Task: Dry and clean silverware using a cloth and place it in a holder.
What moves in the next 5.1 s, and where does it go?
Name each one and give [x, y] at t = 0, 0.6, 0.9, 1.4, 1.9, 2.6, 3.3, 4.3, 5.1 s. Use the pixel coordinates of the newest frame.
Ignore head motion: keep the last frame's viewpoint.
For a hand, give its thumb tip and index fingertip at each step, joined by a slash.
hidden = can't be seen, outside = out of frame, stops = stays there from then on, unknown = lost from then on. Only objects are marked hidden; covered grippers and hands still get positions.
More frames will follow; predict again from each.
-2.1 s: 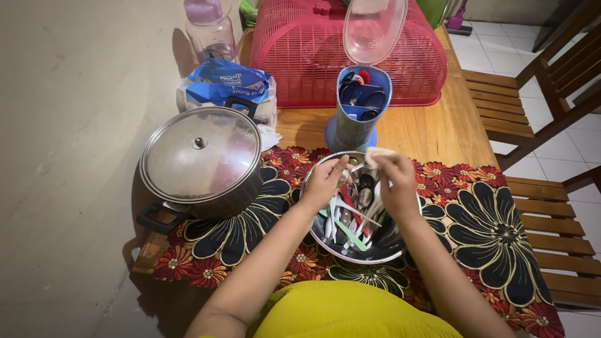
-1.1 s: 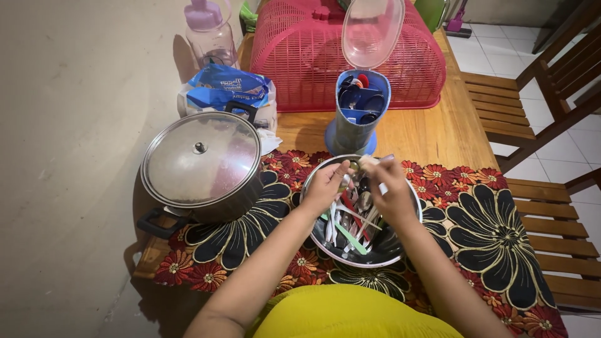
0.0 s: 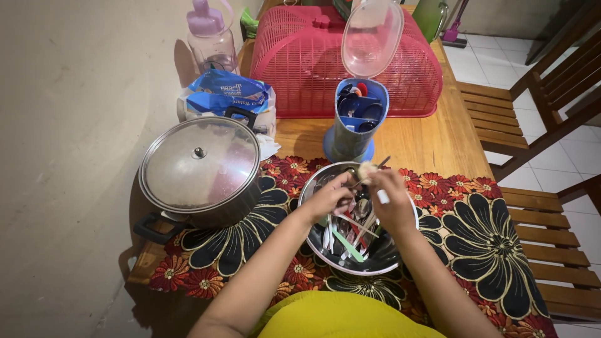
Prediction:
small folded cream cloth: [367, 172] [362, 177] [383, 166] [369, 172] [369, 172] [372, 170] [375, 168] [394, 162] [379, 164]
left hand: [354, 194]/[358, 185] [353, 192]/[360, 186] [355, 188]/[364, 183] [352, 183]/[358, 179] [352, 185]/[358, 181] [352, 186]/[356, 180] [357, 190]/[359, 180] [351, 175]/[362, 177] [352, 189]/[357, 176]
right hand: [370, 185]/[366, 178] [363, 191]/[359, 183] [381, 181]/[381, 173] [370, 186]/[365, 178] [373, 186]/[367, 175] [373, 184]/[369, 174] [378, 181]/[372, 175] [395, 177]/[395, 171] [386, 177]/[377, 168]

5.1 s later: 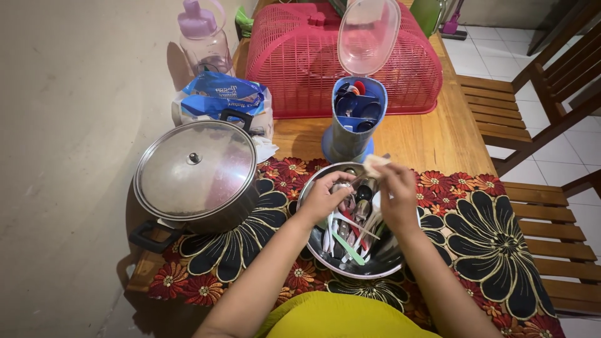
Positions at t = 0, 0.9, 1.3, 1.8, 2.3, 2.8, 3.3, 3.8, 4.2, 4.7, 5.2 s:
small folded cream cloth: [376, 164] [362, 175] [360, 176] [388, 162] [358, 177] [373, 167] [367, 172] [371, 167] [385, 160] [382, 162] [361, 179]
small metal spoon: [358, 179] [354, 179] [353, 178] [360, 182] [365, 178] [364, 179] [362, 178] [359, 176] [362, 180] [362, 181] [334, 171]
left hand: [350, 191]/[353, 178] [347, 190]/[352, 179] [347, 188]/[352, 178] [352, 197]/[356, 185] [358, 195]/[358, 185] [356, 189]/[357, 182] [351, 183]/[359, 183] [348, 175]/[356, 178] [350, 174]/[359, 181] [353, 186]/[363, 181] [337, 168]/[336, 159]
right hand: [384, 177]/[373, 169] [370, 186]/[360, 180] [372, 186]/[362, 179] [389, 175]/[386, 168] [359, 188]/[356, 180] [374, 180]/[374, 172] [369, 183]/[368, 178] [374, 182]/[370, 175] [385, 175]/[381, 170] [383, 175]/[382, 170] [358, 189]/[361, 183]

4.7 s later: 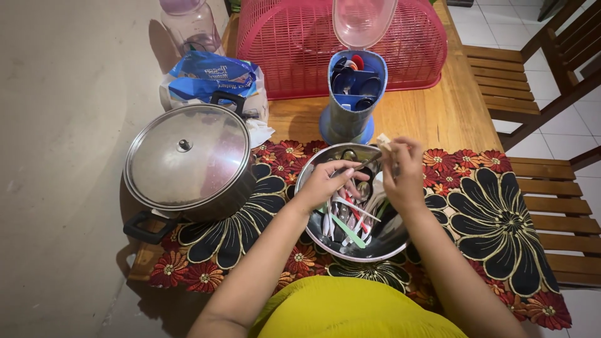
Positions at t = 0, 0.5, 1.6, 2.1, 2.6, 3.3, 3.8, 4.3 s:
small folded cream cloth: [383, 144] [361, 162] [353, 162] [363, 156] [378, 147] [342, 170] [339, 186] [353, 166]
small metal spoon: [362, 164] [333, 155] [343, 174] [344, 176] [338, 170] [339, 170] [343, 174] [340, 183]
left hand: [353, 171]/[363, 165] [336, 151]/[335, 142] [358, 182]/[361, 175] [358, 184]/[363, 169] [342, 166]/[344, 155] [335, 159]/[342, 152] [336, 155]/[349, 159] [353, 183]/[361, 173]
right hand: [384, 158]/[384, 152] [359, 173]/[361, 166] [359, 174]/[355, 167] [367, 169]/[361, 162] [377, 162]/[377, 156] [347, 182]/[342, 176] [344, 197]/[340, 191] [360, 183]/[351, 166]

